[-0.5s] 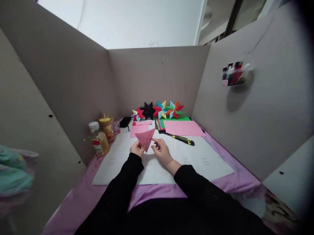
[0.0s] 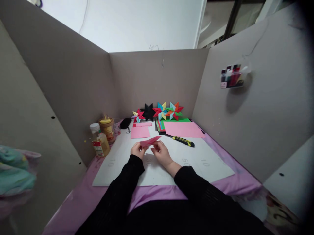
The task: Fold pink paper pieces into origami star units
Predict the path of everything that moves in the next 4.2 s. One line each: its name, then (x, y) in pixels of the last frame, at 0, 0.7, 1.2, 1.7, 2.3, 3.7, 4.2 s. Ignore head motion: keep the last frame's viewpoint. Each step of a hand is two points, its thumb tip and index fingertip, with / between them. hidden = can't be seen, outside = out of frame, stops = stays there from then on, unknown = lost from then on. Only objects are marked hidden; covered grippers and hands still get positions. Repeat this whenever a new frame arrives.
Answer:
folded pink paper triangle: (150, 142) (150, 141) (150, 143) (148, 144) (149, 143) (143, 138) (144, 140)
left hand: (147, 147)/(146, 146) (148, 146)/(147, 146) (146, 146)/(146, 147) (144, 147)/(146, 146) (145, 145)/(145, 146) (151, 149)/(149, 149) (153, 150)/(151, 150)

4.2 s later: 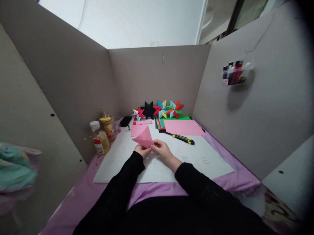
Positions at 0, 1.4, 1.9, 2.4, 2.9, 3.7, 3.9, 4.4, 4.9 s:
folded pink paper triangle: (144, 138) (139, 135) (141, 135) (134, 135) (135, 134) (140, 134) (137, 133) (135, 133) (147, 135)
left hand: (154, 148)/(151, 148) (148, 142)/(146, 144) (150, 144)/(148, 144) (143, 140)/(140, 143) (145, 140)/(143, 144) (150, 142)/(148, 145) (149, 142)/(147, 145) (144, 139)/(141, 145) (153, 147)/(152, 149)
right hand: (151, 146)/(151, 144) (151, 148)/(152, 150) (151, 146)/(151, 149) (150, 149)/(152, 151) (151, 147)/(151, 148) (152, 149)/(152, 150) (152, 148)/(152, 149) (152, 150)/(152, 151) (154, 144)/(155, 147)

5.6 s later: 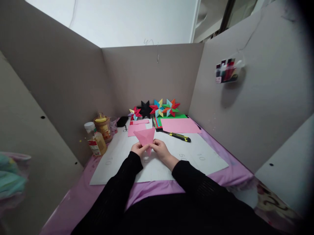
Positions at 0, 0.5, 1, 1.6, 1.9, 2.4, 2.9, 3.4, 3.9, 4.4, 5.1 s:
folded pink paper triangle: (146, 137) (144, 142) (147, 135) (150, 137) (153, 133) (153, 133) (149, 134) (145, 138) stops
left hand: (149, 146)/(148, 145) (144, 142)/(143, 143) (152, 148)/(147, 145) (153, 150)/(148, 146) (152, 148)/(146, 145) (150, 146)/(147, 145) (146, 146)/(145, 138) (144, 144)/(143, 143) (145, 143)/(145, 144) (145, 144)/(145, 144) (151, 148)/(146, 142)
right hand: (150, 145)/(154, 148) (148, 148)/(152, 150) (150, 144)/(153, 146) (165, 132)/(166, 135) (150, 143)/(151, 145) (151, 142)/(152, 145) (150, 146)/(149, 144) (151, 146)/(149, 147) (151, 146)/(149, 147) (151, 145)/(149, 145) (153, 142)/(150, 142)

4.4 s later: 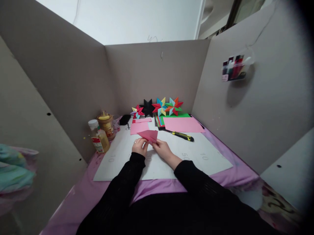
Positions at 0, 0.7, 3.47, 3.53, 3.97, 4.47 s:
folded pink paper triangle: (149, 136) (149, 135) (148, 130) (149, 130) (148, 130) (155, 128)
left hand: (147, 142)/(148, 143) (153, 146)/(149, 141) unknown

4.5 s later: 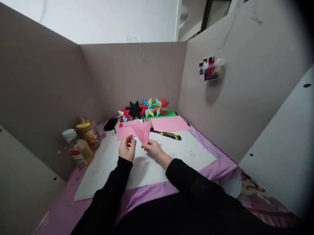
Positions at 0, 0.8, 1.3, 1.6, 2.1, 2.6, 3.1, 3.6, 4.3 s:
folded pink paper triangle: (142, 131) (142, 139) (143, 141) (146, 140) (144, 141) (142, 140) (138, 136) (134, 136) (135, 137)
right hand: (142, 145)/(142, 146) (140, 149)/(141, 150) (140, 148)/(140, 148) (143, 145)/(143, 143) (145, 141)/(144, 141) (142, 146)/(142, 146) (140, 148)/(141, 150) (139, 150)/(141, 153) (139, 150)/(141, 152)

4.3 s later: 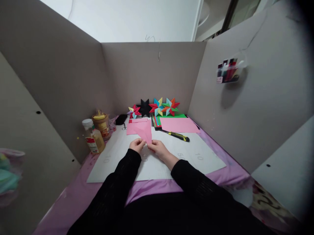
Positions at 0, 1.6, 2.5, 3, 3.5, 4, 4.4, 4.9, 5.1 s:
folded pink paper triangle: (145, 133) (142, 141) (145, 137) (145, 137) (130, 133) (139, 135) (141, 133) (138, 133) (138, 134)

